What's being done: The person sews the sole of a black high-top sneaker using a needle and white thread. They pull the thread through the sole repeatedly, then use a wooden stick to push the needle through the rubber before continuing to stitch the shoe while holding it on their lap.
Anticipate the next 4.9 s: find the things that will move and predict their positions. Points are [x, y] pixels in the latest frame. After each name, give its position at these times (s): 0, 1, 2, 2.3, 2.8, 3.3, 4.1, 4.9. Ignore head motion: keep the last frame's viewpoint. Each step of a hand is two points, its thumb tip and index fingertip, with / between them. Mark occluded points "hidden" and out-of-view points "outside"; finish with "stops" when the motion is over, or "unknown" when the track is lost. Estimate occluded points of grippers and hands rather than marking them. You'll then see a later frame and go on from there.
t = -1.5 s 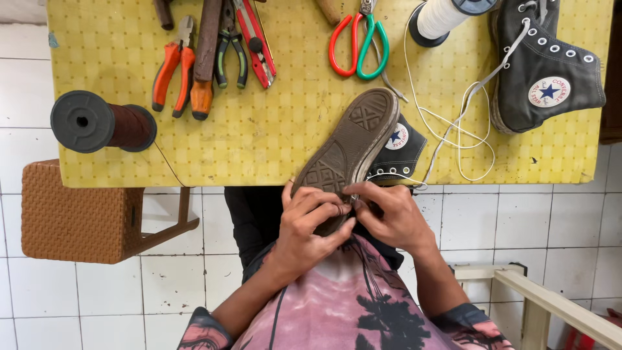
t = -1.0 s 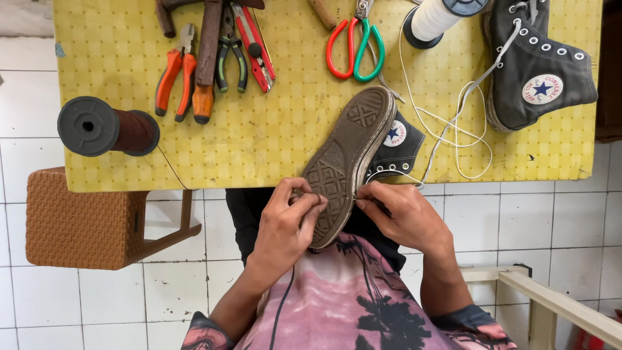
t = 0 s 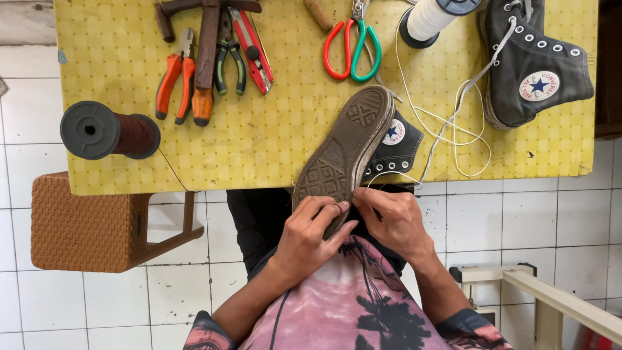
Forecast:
black high-top sneaker: [356, 156] [374, 145] [374, 139] [376, 139] [372, 141] [369, 149] stops
white thread: [392, 173] [392, 173] [392, 173] [392, 173] [365, 180] [362, 180] [386, 184] [367, 181]
left hand: [354, 218]/[343, 213] [368, 209]/[340, 221] [369, 203]/[356, 185] [369, 201]/[357, 180] [363, 198]/[341, 183] [362, 207]/[340, 192] [342, 181]/[332, 190] [348, 187]/[332, 213]
right hand: [357, 199]/[350, 198] [390, 192]/[387, 199] [386, 200]/[381, 212] [387, 204]/[382, 217] [373, 209]/[366, 194] [368, 180]/[365, 182] [504, 219]/[505, 200] [345, 216]/[358, 169]

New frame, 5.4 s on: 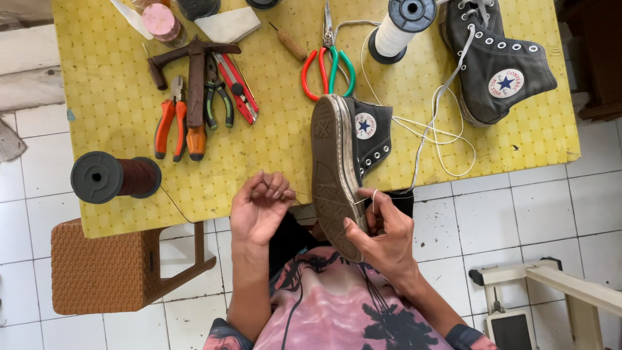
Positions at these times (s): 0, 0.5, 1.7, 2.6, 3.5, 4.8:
white thread: [373, 196] [355, 215] [346, 214] [339, 206] [340, 209] [349, 208]
left hand: [261, 174]/[254, 198] [336, 214]/[337, 210] [318, 223]/[322, 227] [332, 241]/[318, 218] [334, 243]/[320, 221] [342, 241]/[334, 224]
right hand: [348, 218]/[361, 190] [334, 220]/[356, 228] [328, 221]/[346, 229] [357, 228]/[336, 209] [351, 224]/[335, 214] [344, 215]/[337, 202]

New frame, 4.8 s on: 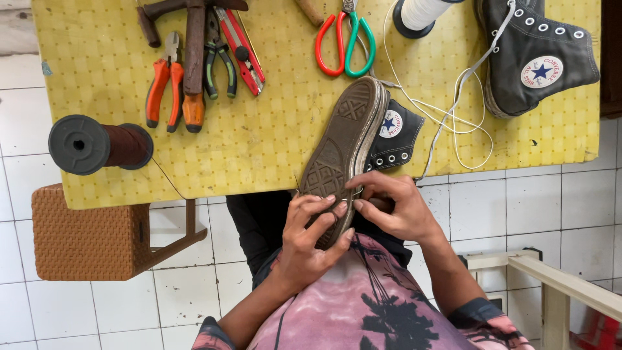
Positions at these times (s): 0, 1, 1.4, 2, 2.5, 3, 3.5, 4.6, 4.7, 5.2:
black high-top sneaker: [354, 151] [356, 150] [356, 148] [373, 141] [375, 139] [376, 138] [376, 138] [370, 141] stops
white thread: [356, 192] [450, 120] [450, 120] [450, 120] [450, 120] [450, 120] [371, 177] [363, 168] [363, 168] [385, 194]
left hand: [352, 229]/[344, 211] [346, 211]/[343, 219] [365, 227]/[355, 221] [365, 204]/[356, 178] [363, 206]/[347, 185] [369, 201]/[354, 177] [375, 208]/[351, 183] [374, 217]/[344, 184] [372, 217]/[342, 184] [368, 214]/[338, 179]
right hand: [355, 201]/[348, 187] [364, 199]/[360, 204] [366, 196]/[356, 197] [414, 196]/[403, 195] [389, 190]/[382, 195] [385, 206]/[390, 191] [382, 185]/[406, 149] [374, 173]/[369, 170] [371, 172]/[367, 174] [403, 226]/[407, 230]

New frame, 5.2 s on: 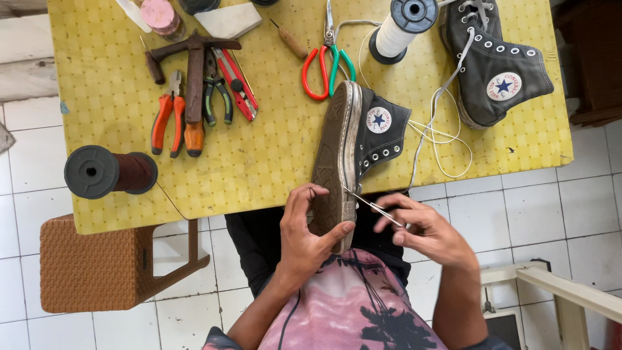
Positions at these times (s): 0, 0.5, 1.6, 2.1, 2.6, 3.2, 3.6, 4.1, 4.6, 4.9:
black high-top sneaker: [351, 158] [348, 157] [337, 154] [341, 155] [339, 150] [336, 147] [335, 151] [337, 159] stops
white thread: [374, 207] [383, 199] [355, 185] [347, 202] [339, 207] [336, 206] [334, 205] [366, 180] [341, 193] [340, 192]
left hand: [353, 223]/[325, 193] [327, 201]/[322, 194] [314, 174]/[297, 190] [233, 172]/[240, 173] [323, 201]/[326, 194] [310, 202]/[322, 192] [317, 219]/[315, 194] [331, 223]/[314, 203] stops
right hand: [388, 234]/[394, 239] [433, 205]/[424, 189] [331, 210]/[343, 180] [332, 207]/[347, 214] [326, 205]/[345, 224] [317, 200]/[345, 220] [315, 202]/[341, 217] [402, 173]/[397, 149] [339, 204]/[330, 198] [341, 201]/[333, 198]

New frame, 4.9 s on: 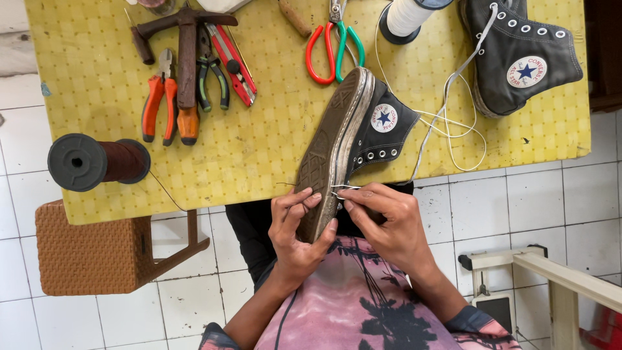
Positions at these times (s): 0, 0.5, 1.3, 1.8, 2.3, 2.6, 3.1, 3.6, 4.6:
white thread: [345, 187] [346, 187] [346, 187] [343, 195] [346, 193] [351, 193] [439, 128] stops
left hand: [336, 219]/[319, 202] [336, 219]/[318, 199] [338, 220]/[321, 199] [340, 220]/[329, 202] [341, 221]/[332, 206] [349, 224]/[337, 205] [311, 207]/[311, 206] [341, 198]/[341, 201] [349, 203]/[324, 212]
right hand: [347, 198]/[338, 194] [346, 199]/[334, 198] [351, 198]/[337, 195] [354, 197]/[331, 183] [345, 197]/[331, 188] [350, 196]/[339, 185] [355, 198]/[355, 195] [364, 202]/[365, 203] [414, 200]/[397, 199]

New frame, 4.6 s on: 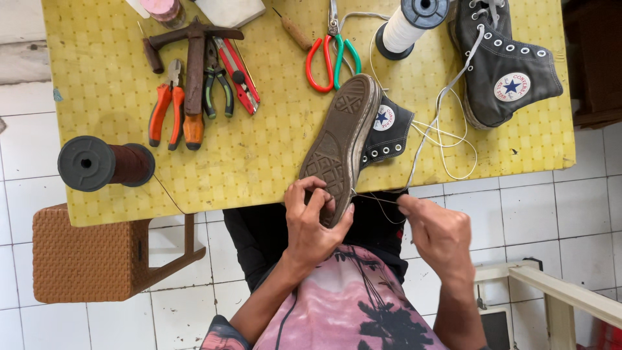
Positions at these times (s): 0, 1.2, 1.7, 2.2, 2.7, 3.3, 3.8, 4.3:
black high-top sneaker: [350, 146] [356, 146] [354, 155] [357, 159] [348, 150] stops
white thread: [435, 134] [347, 186] [460, 187] [352, 197] [364, 187] [362, 193] [340, 202] [340, 202]
left hand: [349, 205]/[325, 213] [345, 204]/[310, 217] [324, 197]/[306, 222] [322, 192]/[302, 223] [325, 182]/[299, 207] [215, 166]/[232, 191] [323, 203]/[323, 204] [312, 204]/[321, 199]
right hand: [412, 204]/[396, 203] [360, 223]/[345, 197] [583, 204]/[583, 199] [361, 209]/[366, 227] [333, 209]/[355, 165] [332, 210]/[347, 191] [320, 213]/[339, 214] [318, 204]/[343, 221]

